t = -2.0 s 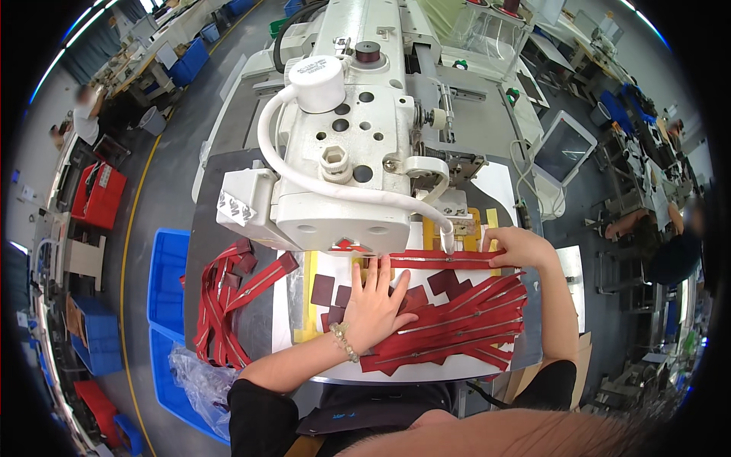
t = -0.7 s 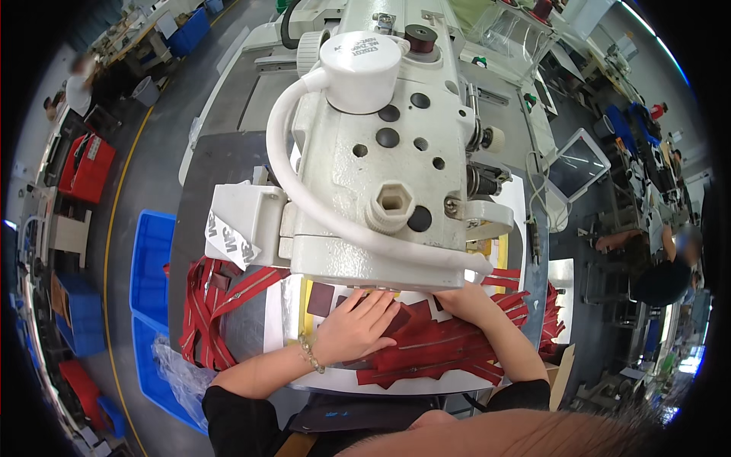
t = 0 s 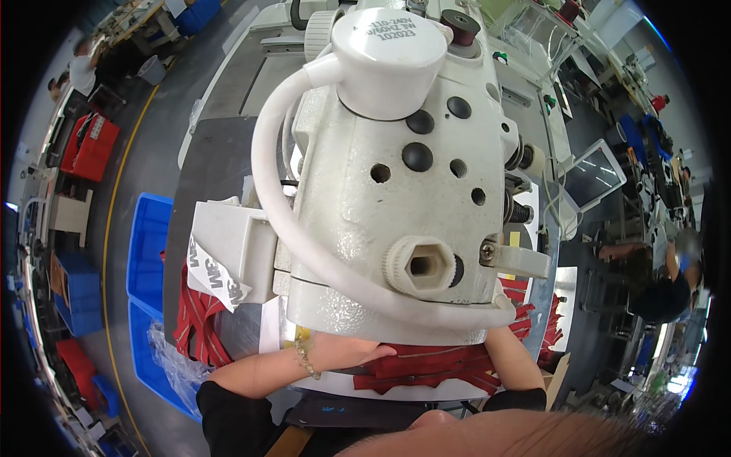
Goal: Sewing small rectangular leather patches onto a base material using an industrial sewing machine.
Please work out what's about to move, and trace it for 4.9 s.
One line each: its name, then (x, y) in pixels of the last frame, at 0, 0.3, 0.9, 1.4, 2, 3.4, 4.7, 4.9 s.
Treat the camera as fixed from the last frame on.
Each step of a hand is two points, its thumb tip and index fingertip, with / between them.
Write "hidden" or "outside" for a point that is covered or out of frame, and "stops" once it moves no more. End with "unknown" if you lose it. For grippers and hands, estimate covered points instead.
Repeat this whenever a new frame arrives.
red zipper: hidden hidden hidden (471, 280) (474, 283) (504, 290) (496, 288) (483, 286)
left hand: (392, 353)/(402, 320) (392, 354)/(397, 322) (388, 358)/(396, 330) (384, 356)/(391, 314) (389, 369)/(390, 336) (362, 300)/(360, 289) (365, 301)/(371, 284) (365, 298)/(375, 277)
right hand: (436, 302)/(419, 283) (439, 301)/(421, 284) (431, 304)/(421, 281) (427, 307)/(412, 286) (425, 303)/(414, 284) (411, 301)/(407, 295) (404, 299)/(396, 285) (400, 299)/(390, 283)

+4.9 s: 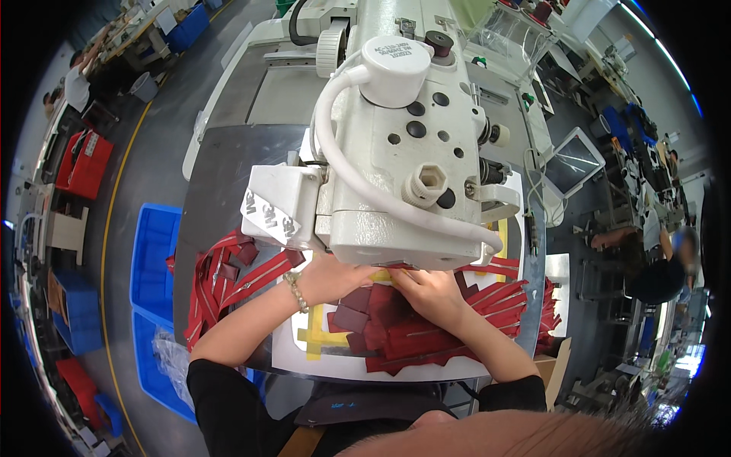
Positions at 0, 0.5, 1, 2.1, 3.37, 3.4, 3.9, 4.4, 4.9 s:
red zipper: (477, 266) (459, 264) (450, 260) (447, 256) (446, 255) (445, 255) (442, 238) (460, 241) (462, 251)
left hand: (370, 286)/(377, 266) (364, 282)/(365, 262) (361, 281)/(369, 262) (362, 275)/(373, 259) (358, 274)/(369, 255) (356, 274)/(368, 255) (348, 259)/(344, 230) (354, 256)/(355, 225) (355, 272)/(348, 247)
right hand: (402, 284)/(393, 269) (403, 282)/(393, 264) (401, 282)/(393, 265) (399, 280)/(393, 264) (394, 280)/(389, 262) (393, 280)/(389, 263) (392, 265)/(392, 258) (401, 263)/(402, 258) (401, 279)/(400, 274)

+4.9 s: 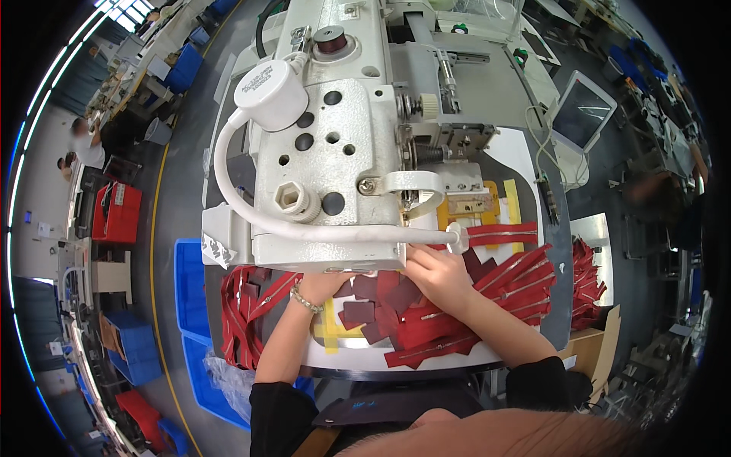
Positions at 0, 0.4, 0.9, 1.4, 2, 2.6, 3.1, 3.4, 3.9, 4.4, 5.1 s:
red zipper: (471, 234) (453, 254) (455, 255) (471, 254) (451, 256) (423, 276) (411, 281) (392, 354) (267, 404) (279, 392) (262, 361)
left hand: (367, 272)/(358, 249) (373, 282)/(361, 256) (362, 273)/(358, 256) (363, 270)/(363, 257) (360, 260)/(361, 261) (361, 262)/(358, 261) (363, 271)/(371, 259) (334, 270)/(340, 261) (269, 248)/(271, 246) (335, 317)/(333, 317) (286, 275)/(283, 276)
right hand: (411, 273)/(408, 269) (410, 280)/(407, 274) (413, 226)/(411, 207) (421, 254)/(420, 233) (416, 253)/(418, 247) (392, 258)/(392, 244) (439, 267)/(458, 269) (435, 332)/(426, 322) (315, 363)/(294, 352) (306, 364)/(290, 348) (354, 407)/(330, 388)

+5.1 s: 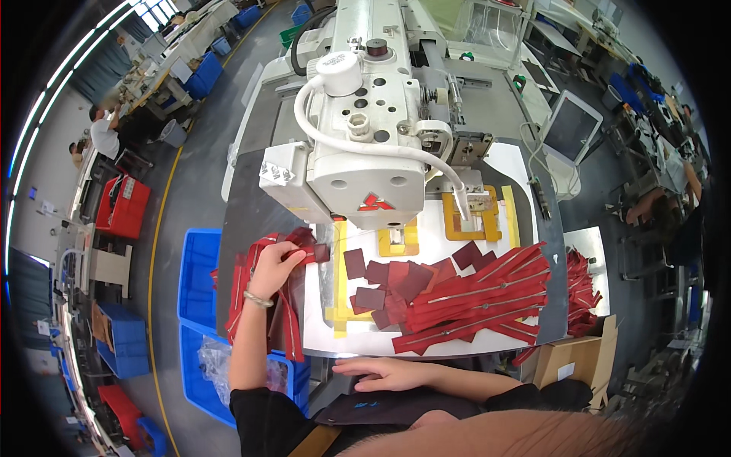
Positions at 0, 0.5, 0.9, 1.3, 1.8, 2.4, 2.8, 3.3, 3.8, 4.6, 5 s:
red zipper: (288, 295) (309, 285) stops
maroon rectangular leather patch: hidden hidden hidden (396, 275) (389, 300) (371, 266) (377, 279) stops
maroon rectangular leather patch: hidden hidden hidden hidden hidden (410, 305) (395, 305) (400, 313) (411, 325) (407, 303) (411, 299)
left hand: (304, 254)/(300, 255) (360, 277)/(353, 250) (387, 281)/(387, 260) (396, 279)/(394, 264) (382, 290)/(383, 287) (352, 259)/(351, 254) (360, 267)/(358, 262) (367, 268)/(365, 256) (394, 337)/(399, 331) (403, 307)/(397, 306) (406, 299)/(398, 302)
right hand: (358, 388)/(334, 369) (385, 402)/(359, 384) (389, 400)/(365, 382) (389, 401)/(365, 381) (418, 324)/(414, 311) (405, 318)/(402, 291) (395, 308)/(397, 306) (403, 315)/(407, 317) (416, 327)/(421, 330) (414, 311)/(413, 307) (414, 310)/(413, 301)

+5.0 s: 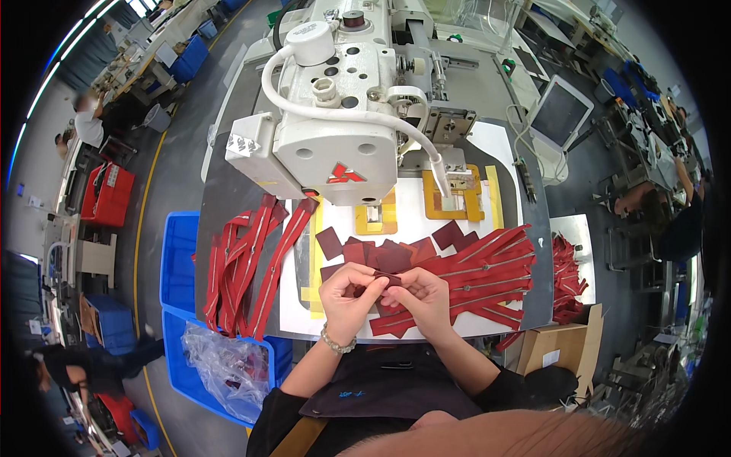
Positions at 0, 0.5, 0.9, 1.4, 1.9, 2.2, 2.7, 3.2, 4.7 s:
maroon rectangular leather patch: (388, 280) (390, 279) (389, 277) (390, 277) (390, 275) (389, 273) (387, 279) (379, 269) (374, 213)
left hand: (382, 280)/(375, 283) (385, 281)/(377, 283) (385, 281)/(376, 282) (386, 281)/(379, 287) (388, 279)/(377, 288) (388, 277)/(372, 290) (386, 285)/(366, 291) (384, 284)/(378, 290) (363, 239)/(369, 220)
right hand: (390, 292)/(390, 282) (393, 287)/(392, 286) (393, 286)/(392, 285) (400, 283)/(398, 284) (399, 281)/(396, 283) (399, 279)/(397, 283) (391, 291)/(400, 292) (385, 278)/(392, 284) (378, 209)/(385, 219)

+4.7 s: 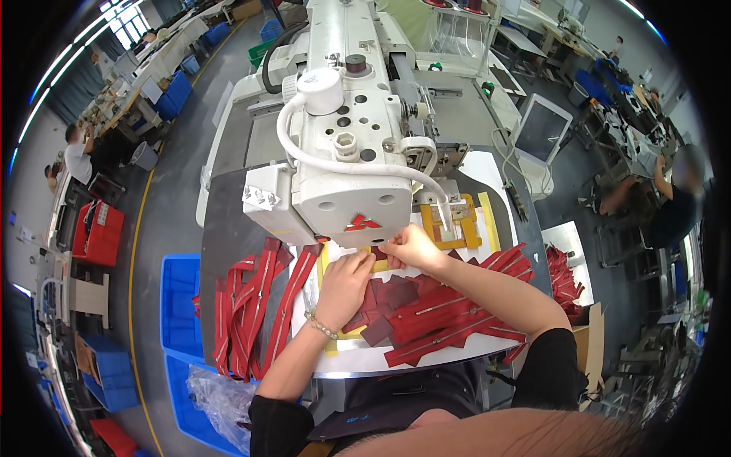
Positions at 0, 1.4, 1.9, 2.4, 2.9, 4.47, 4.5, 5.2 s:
red zipper: (455, 299) (455, 299) (455, 299) (458, 297) (466, 301) (431, 247) (430, 246) (446, 243)
left hand: (369, 277)/(373, 258) (365, 281)/(368, 264) (358, 279)/(358, 267) (413, 342)/(415, 328) (414, 344)/(415, 332) (421, 301)/(417, 269) (421, 301)/(415, 267) (422, 304)/(411, 267)
right hand: (380, 246)/(387, 255) (408, 275)/(391, 261) (409, 263)/(398, 252) (479, 287)/(474, 280) (498, 313)/(498, 304) (462, 236)/(470, 247) (462, 236)/(471, 247) (472, 225)/(474, 218)

